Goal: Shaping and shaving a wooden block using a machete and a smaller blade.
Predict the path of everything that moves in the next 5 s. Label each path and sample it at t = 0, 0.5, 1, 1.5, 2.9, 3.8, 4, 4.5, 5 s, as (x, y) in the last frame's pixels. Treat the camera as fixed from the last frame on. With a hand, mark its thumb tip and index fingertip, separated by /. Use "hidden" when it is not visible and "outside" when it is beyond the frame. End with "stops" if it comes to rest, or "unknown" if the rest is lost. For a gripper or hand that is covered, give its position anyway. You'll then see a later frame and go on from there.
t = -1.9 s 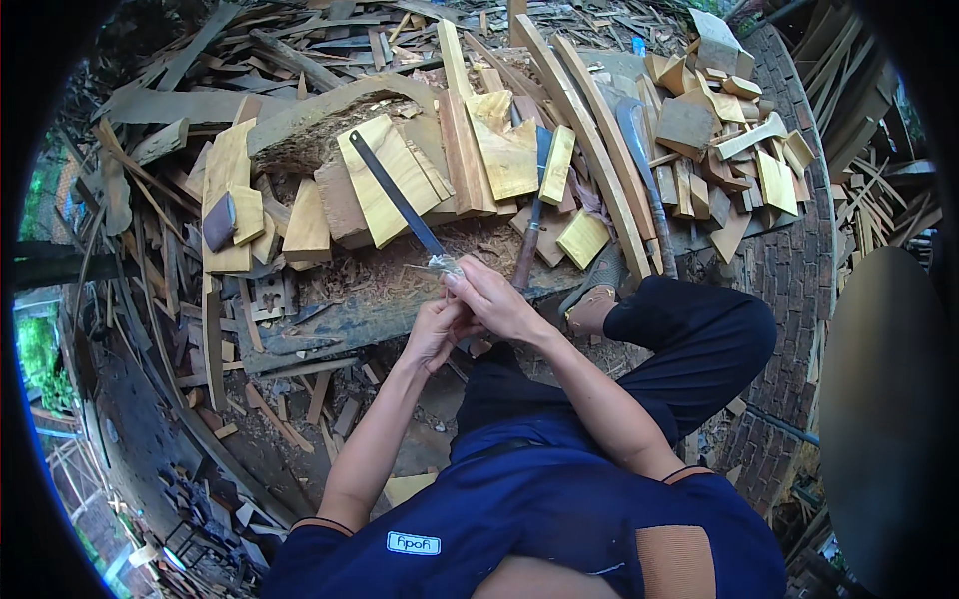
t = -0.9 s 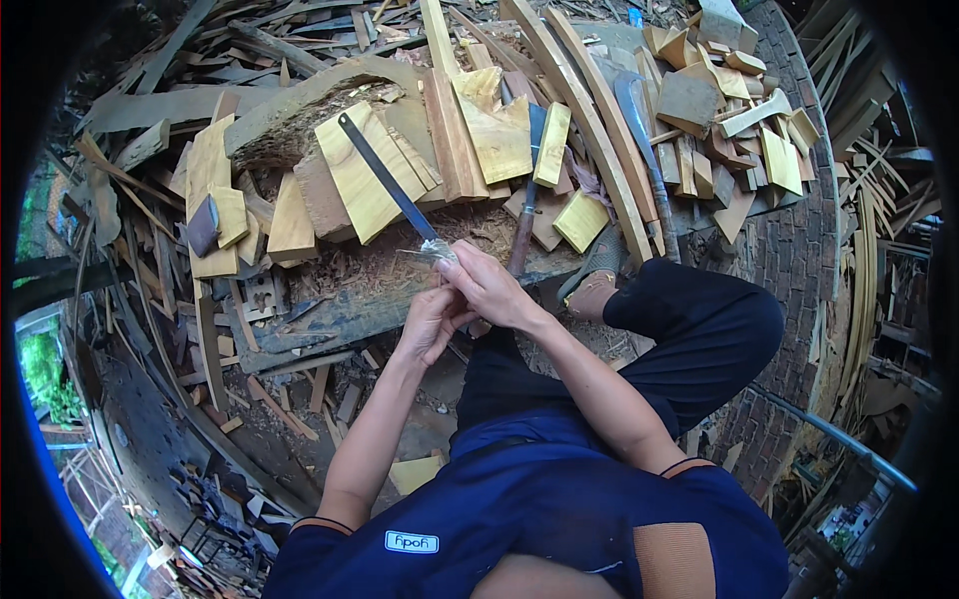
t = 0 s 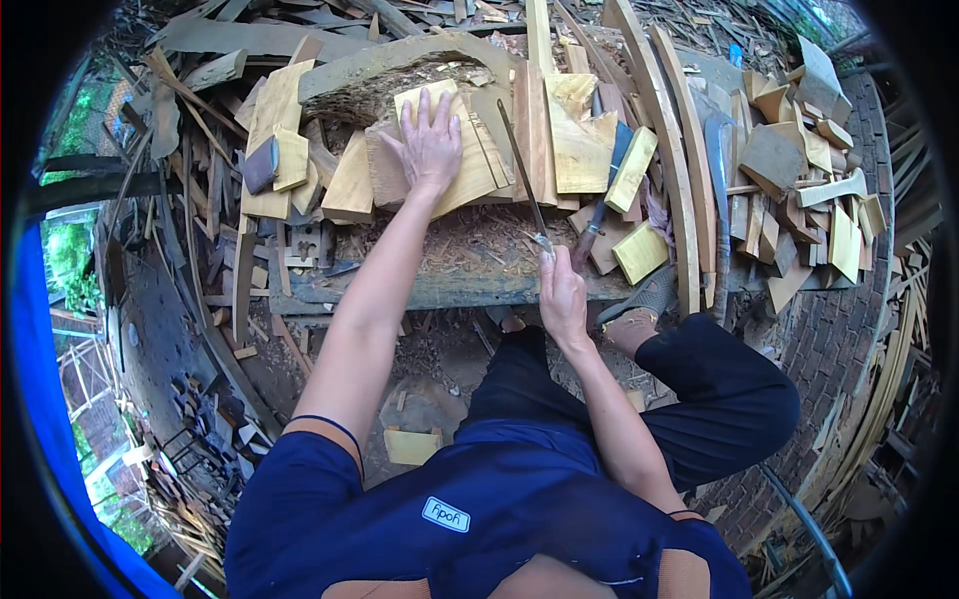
thin dark saw blade with wrapped handle: (524, 180) (500, 192) (499, 177) (494, 149) (494, 151) (493, 154) (505, 191) (497, 166) (488, 141)
right hand: (546, 253)/(549, 259) (518, 256)/(528, 256) (516, 239)/(528, 238) (513, 220)/(524, 221) (514, 229)/(525, 229) (515, 239)/(526, 240) (517, 245)/(527, 244) (518, 234)/(525, 229) (510, 216)/(521, 213)

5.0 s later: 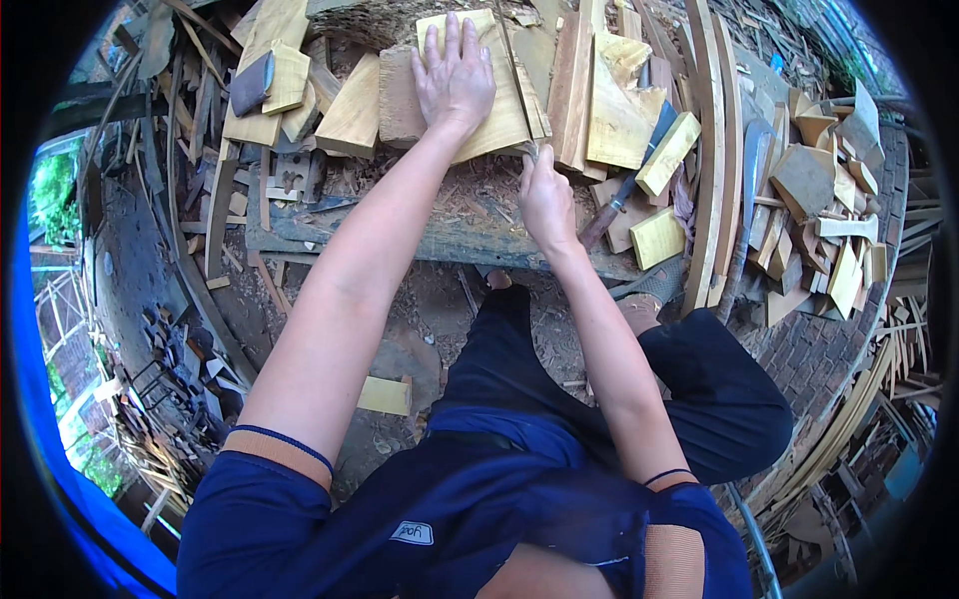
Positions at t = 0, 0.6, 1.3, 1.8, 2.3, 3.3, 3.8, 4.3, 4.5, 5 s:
thin dark saw blade with wrapped handle: (517, 90) (524, 84) (541, 146) (527, 111) (528, 94) (524, 96) (531, 126) (543, 153) (527, 92) (523, 88)
right hand: (528, 176)/(540, 175) (536, 159)/(547, 160) (547, 213)/(556, 207) (543, 191)/(553, 188) (540, 181)/(550, 173) (542, 184)/(550, 180) (545, 200)/(554, 195) (550, 221)/(558, 213) (541, 177)/(550, 170) (541, 172)/(552, 171)

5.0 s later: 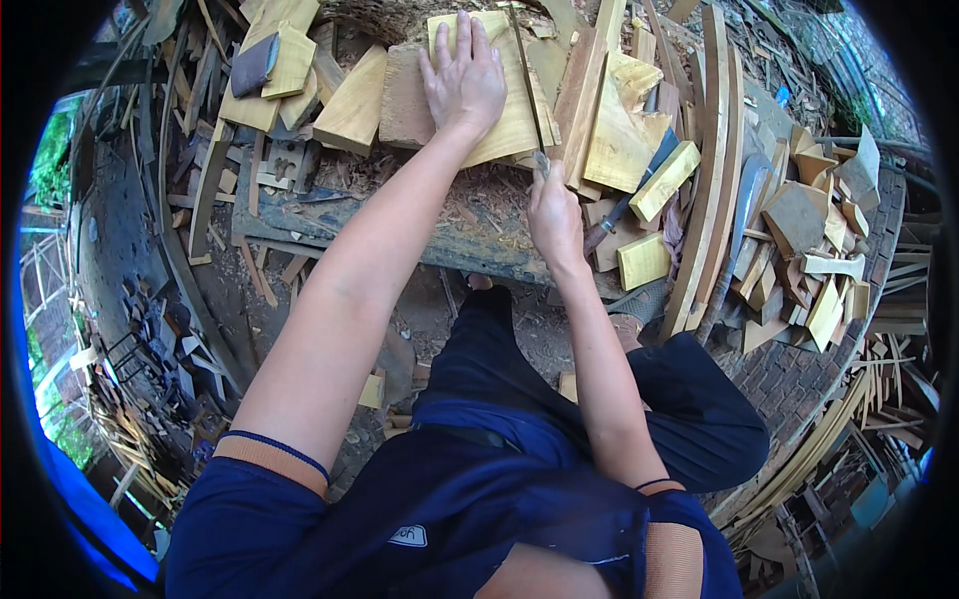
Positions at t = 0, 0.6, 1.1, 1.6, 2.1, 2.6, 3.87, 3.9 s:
thin dark saw blade with wrapped handle: (530, 97) (536, 150) (543, 152) (538, 136) (534, 99) (530, 86) (543, 98) (540, 97)
right hand: (538, 185)/(549, 185) (540, 217)/(549, 213) (542, 226)/(551, 221) (543, 208)/(551, 205) (540, 190)/(549, 189) (539, 173)/(551, 172) (533, 184)/(542, 182) (534, 180)/(543, 178)

